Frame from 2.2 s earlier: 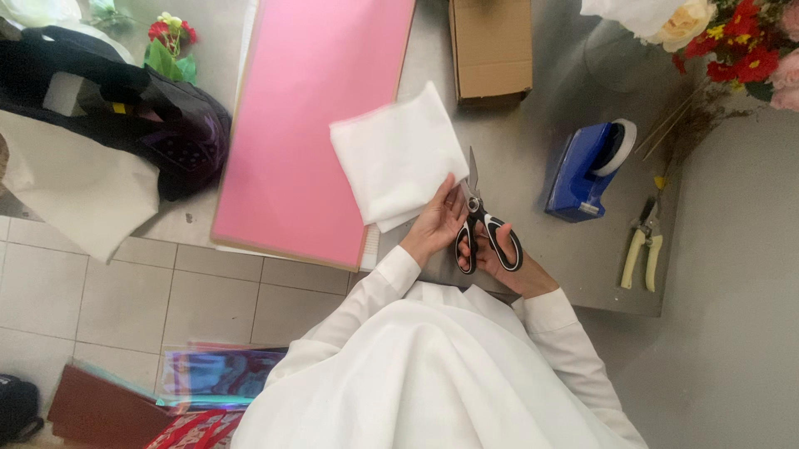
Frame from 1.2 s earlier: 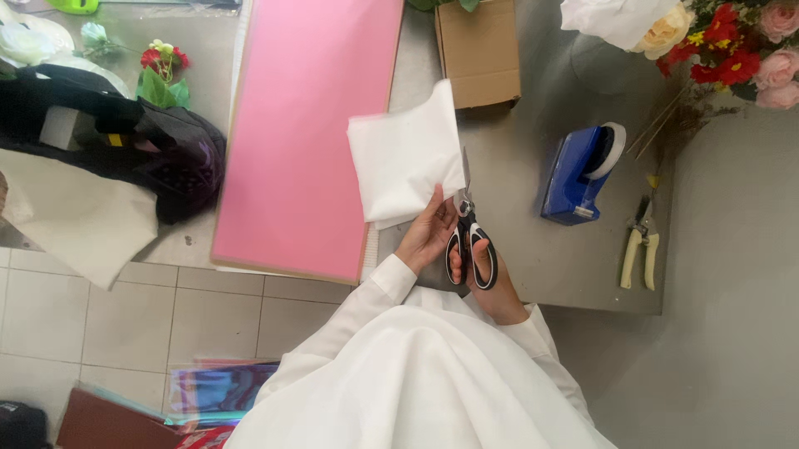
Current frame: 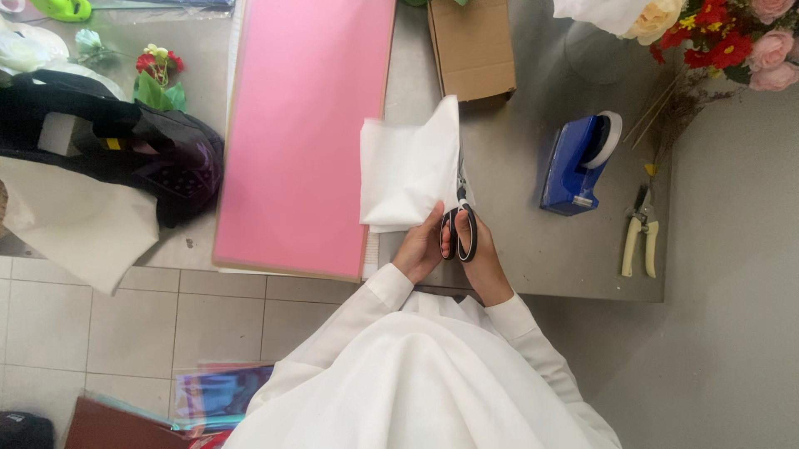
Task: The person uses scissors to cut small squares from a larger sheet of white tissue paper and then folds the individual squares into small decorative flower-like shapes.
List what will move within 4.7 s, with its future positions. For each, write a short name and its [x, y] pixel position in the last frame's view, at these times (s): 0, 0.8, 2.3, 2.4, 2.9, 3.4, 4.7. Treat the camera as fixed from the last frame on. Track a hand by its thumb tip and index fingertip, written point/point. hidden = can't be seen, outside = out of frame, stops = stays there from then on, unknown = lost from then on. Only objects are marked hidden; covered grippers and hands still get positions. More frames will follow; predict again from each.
black and white scissors: [461, 203] [472, 187] [638, 236] [629, 232] [602, 205] stops
stack of white tissue paper: [409, 168] [416, 173] [390, 126] [400, 129] [381, 172] [396, 170] [419, 173]
left hand: [439, 201]/[449, 224] [420, 198]/[442, 210] [382, 170]/[370, 142] [379, 165]/[369, 146] [383, 194]/[391, 187] [360, 196]/[367, 191] [377, 210]/[371, 211]
right hand: [463, 209]/[447, 224] [488, 190]/[450, 206] [623, 249]/[637, 265] [612, 244]/[631, 257] [596, 228]/[616, 222] [435, 186]/[459, 173] [397, 207]/[400, 208]

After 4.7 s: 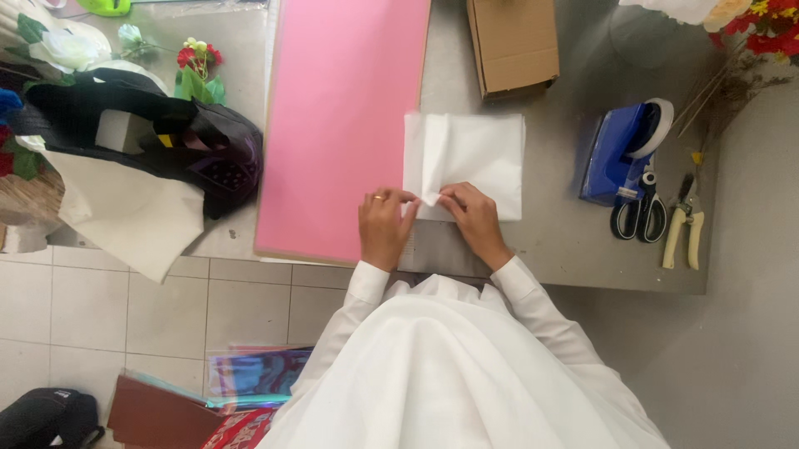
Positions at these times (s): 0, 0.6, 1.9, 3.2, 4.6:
white tissue paper square: [439, 166] [459, 169] [504, 133] [472, 208] [485, 188]
left hand: [418, 201]/[411, 201] [412, 211]/[400, 190] [447, 164]/[457, 148] [457, 201]/[452, 194] [441, 212]/[414, 208]
right hand: [437, 197]/[440, 198] [504, 165]/[503, 165] [472, 201]/[474, 196] [490, 187]/[466, 203] [507, 198]/[510, 198]

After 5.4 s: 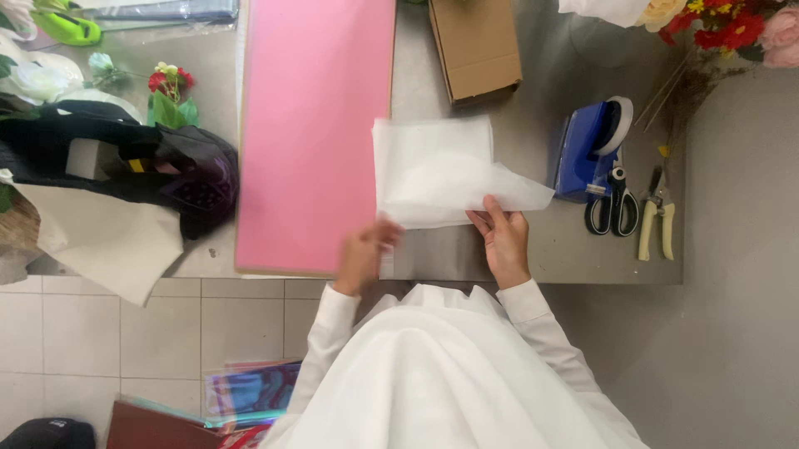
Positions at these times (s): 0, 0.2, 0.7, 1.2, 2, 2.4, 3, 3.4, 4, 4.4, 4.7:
white tissue paper square: [464, 187] [460, 196] [466, 195] [458, 191] [445, 184] [443, 199] [461, 234] [473, 226] [470, 214] [475, 210] [477, 206]
blue tape dispenser: [591, 151] [591, 151] [591, 151] [591, 151] [591, 151] [591, 151] [591, 151] [600, 155] [561, 158] stops
left hand: [383, 224]/[398, 227] [449, 213]/[458, 218] [457, 206]/[456, 217] [453, 226]/[419, 166] [435, 208]/[441, 154] [481, 177]/[484, 177] [490, 201]/[491, 213] [479, 189]/[494, 193] [468, 169]/[477, 166] [469, 163]/[481, 160] [480, 162]/[495, 160]
right hand: [488, 199]/[492, 195] [480, 203]/[488, 198] [463, 223]/[470, 218] [455, 193]/[483, 173] [486, 163]/[495, 160] [473, 163]/[488, 159] [506, 197]/[517, 185] [571, 195]/[628, 185] [581, 180]/[575, 184] [561, 209]/[560, 217] [554, 220]/[563, 225]

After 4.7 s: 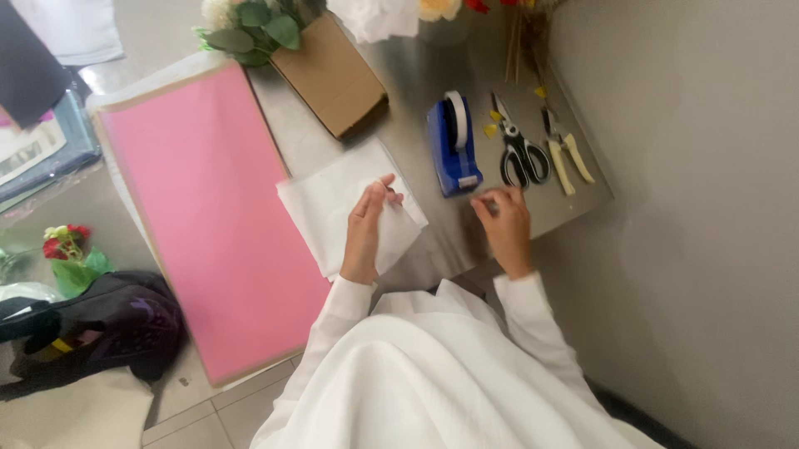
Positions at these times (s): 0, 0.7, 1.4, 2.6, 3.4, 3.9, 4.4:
white tissue paper square: [392, 227] [346, 271] [349, 292] [345, 305] [346, 323] [366, 278] [362, 293]
left hand: [374, 189]/[388, 179] [332, 226]/[342, 216] [353, 255]/[350, 245] [349, 268]/[345, 250] [362, 274]/[366, 275] [355, 253]/[347, 250] [360, 261]/[366, 258]
right hand: [471, 201]/[481, 202] [340, 232]/[329, 185] [352, 257]/[335, 250] [345, 258]/[344, 255] [348, 289]/[352, 283] [353, 250]/[353, 246] [362, 262]/[362, 258]

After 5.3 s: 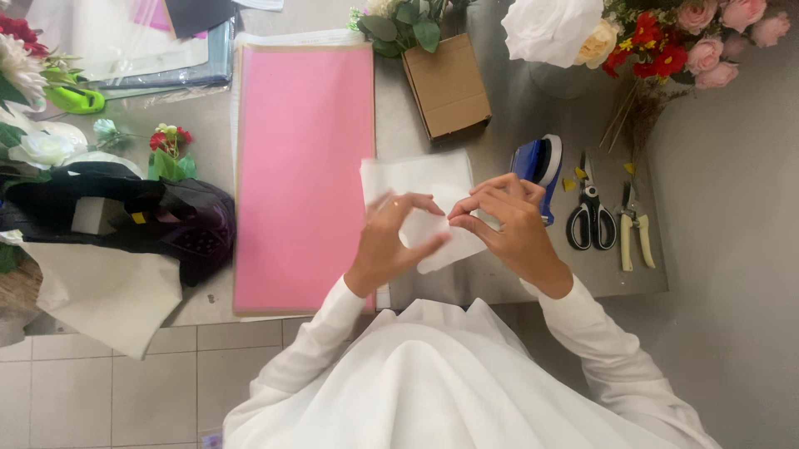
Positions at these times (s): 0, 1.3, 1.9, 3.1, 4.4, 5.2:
white tissue paper square: [439, 239] [364, 192] [323, 147] stops
white tissue paper square: hidden hidden hidden [391, 203] [426, 233] [413, 240]
left hand: [450, 237]/[441, 211] [391, 198]/[388, 195] [324, 166]/[284, 159] [396, 234]/[385, 235] [388, 214]/[419, 195] [399, 243]/[417, 241]
right hand: [450, 220]/[454, 218] [441, 206]/[425, 222] [402, 244]/[407, 242] [413, 219]/[411, 215] [396, 283]/[382, 264] [418, 220]/[420, 206]

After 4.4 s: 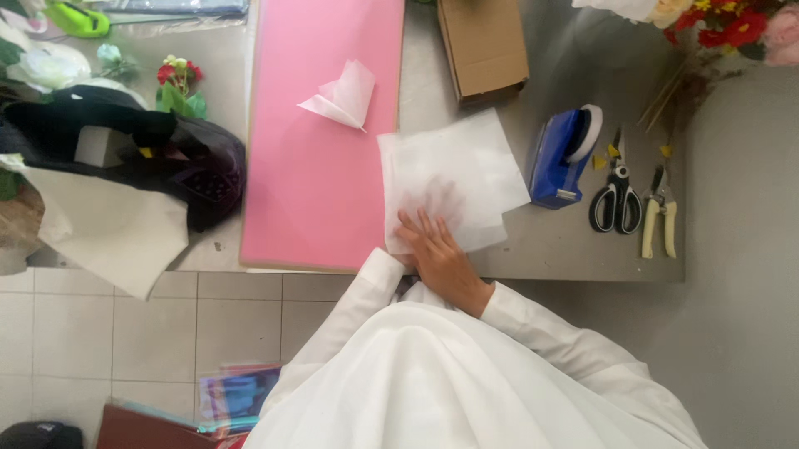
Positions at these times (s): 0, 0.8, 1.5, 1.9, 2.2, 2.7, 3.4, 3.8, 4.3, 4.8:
white tissue paper square: [443, 200] [428, 206] [434, 194] [428, 194] [430, 196] [469, 219] [473, 205] [458, 202] [463, 231] [467, 218]
left hand: [404, 176]/[438, 159] [414, 208]/[432, 208] [401, 204]/[423, 196] [403, 206]/[421, 202] [404, 206]/[425, 207] [510, 250]/[514, 187] [482, 225]/[493, 212] [494, 183]/[518, 169] [496, 203]/[493, 228] [494, 216]/[493, 218]
right hand: [409, 248]/[396, 228] [437, 185]/[439, 171] [470, 211]/[470, 213] [458, 224]/[453, 220] [441, 217]/[439, 218] [473, 227]/[475, 222] [499, 195]/[503, 190] [492, 185]/[498, 183] [505, 209]/[507, 208] [531, 209]/[548, 200]

